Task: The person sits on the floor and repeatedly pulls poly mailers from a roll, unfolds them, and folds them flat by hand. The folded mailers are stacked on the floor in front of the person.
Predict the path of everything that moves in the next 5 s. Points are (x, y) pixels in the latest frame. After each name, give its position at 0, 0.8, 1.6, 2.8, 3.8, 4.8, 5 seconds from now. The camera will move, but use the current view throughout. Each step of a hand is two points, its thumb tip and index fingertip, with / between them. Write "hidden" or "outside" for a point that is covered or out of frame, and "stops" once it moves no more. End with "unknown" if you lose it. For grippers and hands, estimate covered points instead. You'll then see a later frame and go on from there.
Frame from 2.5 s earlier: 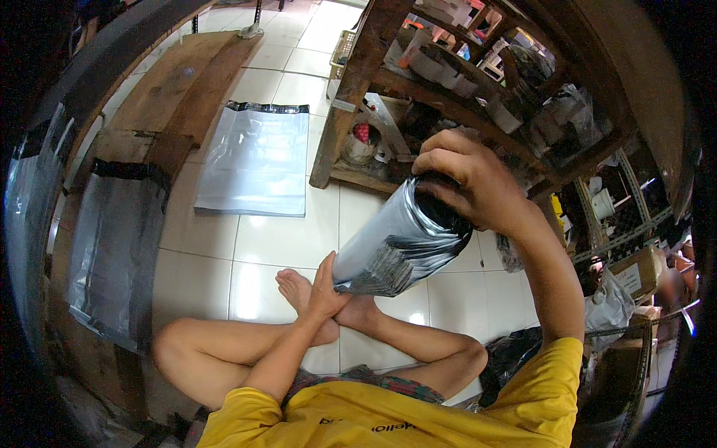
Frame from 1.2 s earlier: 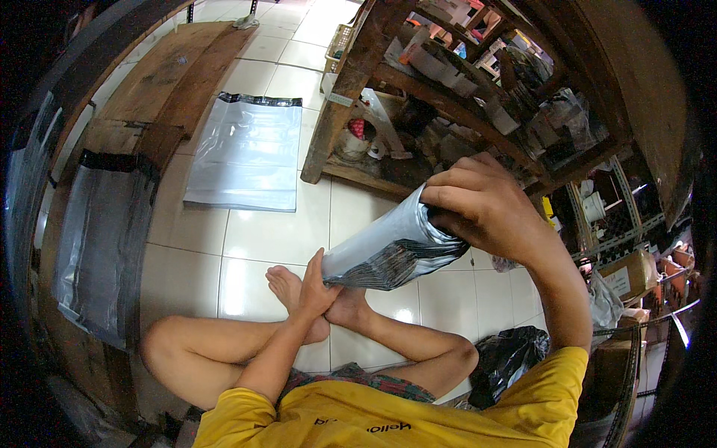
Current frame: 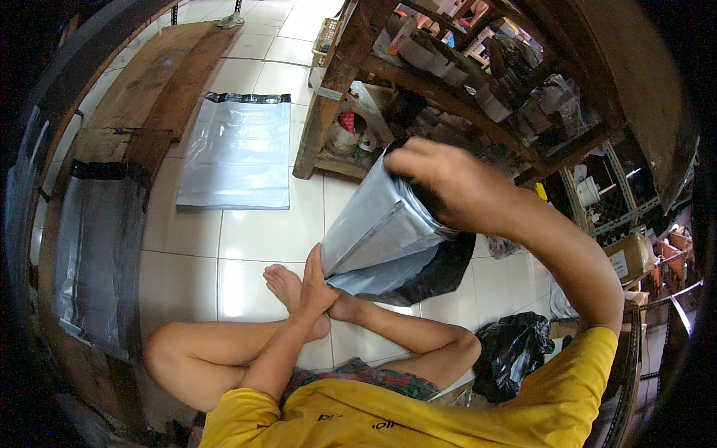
right hand: (424, 186)/(400, 169) (424, 186)/(423, 154) (438, 180)/(434, 167) (409, 188)/(398, 167) (440, 182)/(421, 153) (419, 176)/(405, 134) (416, 169)/(406, 133)

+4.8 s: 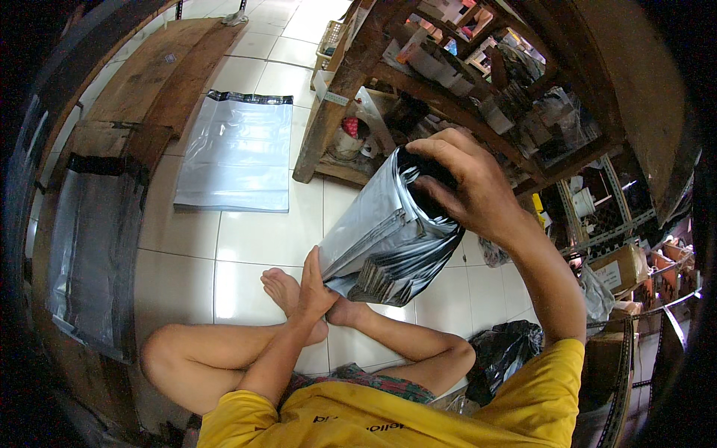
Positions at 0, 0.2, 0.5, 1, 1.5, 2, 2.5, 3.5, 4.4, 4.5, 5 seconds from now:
bundle of grey poly mailers: (387, 232) (387, 231) (389, 233) (390, 234) (387, 242) (387, 232) (377, 231) (386, 230) (341, 265) (352, 269) (357, 265)
left hand: (337, 285)/(315, 246) (337, 285)/(315, 246) (339, 285)/(315, 246) (337, 285)/(316, 246) (342, 283)/(310, 246) (340, 281)/(315, 246) (343, 278)/(320, 245) (345, 280)/(322, 245) (356, 285)/(335, 257) (369, 286)/(351, 264) (365, 294)/(346, 277)
right hand: (427, 187)/(416, 145) (424, 180)/(416, 144) (427, 182)/(419, 152) (434, 192)/(422, 154) (427, 203)/(399, 180) (434, 200)/(423, 168) (363, 159)/(372, 137) (413, 119)/(410, 87) (353, 308)/(353, 278) (361, 308)/(362, 280) (395, 286)/(401, 270)

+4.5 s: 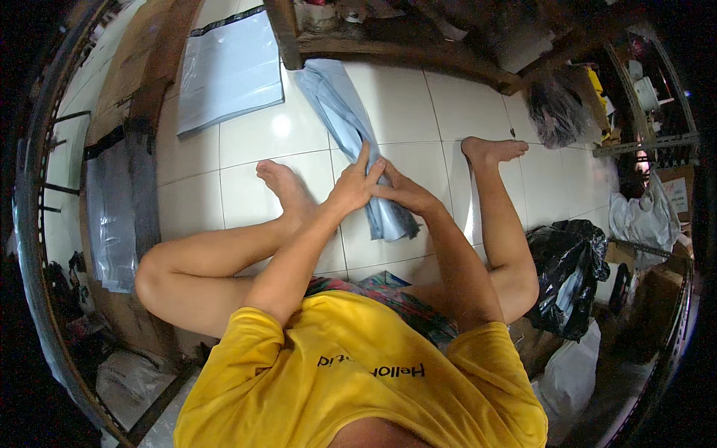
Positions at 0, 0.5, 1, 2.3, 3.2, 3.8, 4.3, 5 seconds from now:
bundle of grey poly mailers: (356, 146) (373, 143) (367, 158) (371, 155) (354, 159) (345, 163) (346, 162) (361, 163)
left hand: (377, 162)/(358, 141) (379, 174)/(360, 158) (342, 163)/(290, 152) (319, 165)/(315, 164) (346, 203)/(333, 203) (338, 224)/(339, 228) (344, 217)/(345, 223) (286, 147)/(272, 142)
right hand: (367, 189)/(377, 158) (426, 164)/(434, 146) (421, 159)/(433, 140) (431, 156)/(433, 140) (412, 121)/(403, 105) (391, 107)/(384, 97) (383, 106)/(378, 92) (443, 176)/(452, 176)

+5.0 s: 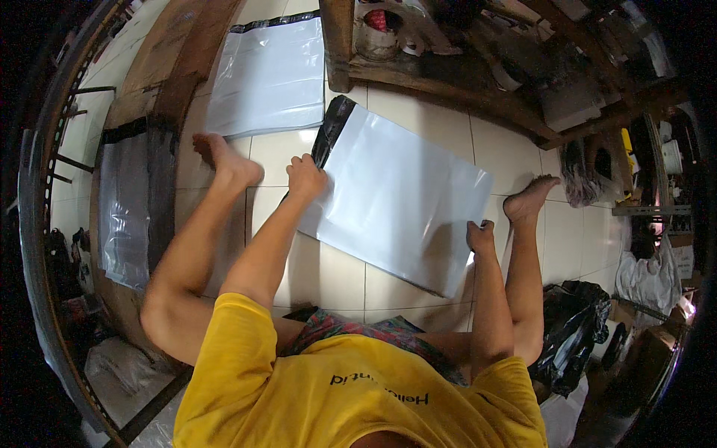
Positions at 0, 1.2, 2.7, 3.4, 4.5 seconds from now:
bundle of grey poly mailers: (392, 198) (408, 211) (382, 208) (370, 215) (369, 202)
left hand: (319, 171)/(305, 162) (326, 202)/(321, 184) (363, 206)/(361, 208) (375, 205)/(362, 201) (392, 235)/(369, 185)
right hand: (470, 221)/(479, 222) (480, 213)/(491, 205) (393, 238)/(418, 206) (382, 199)/(392, 196) (335, 191)/(352, 79)

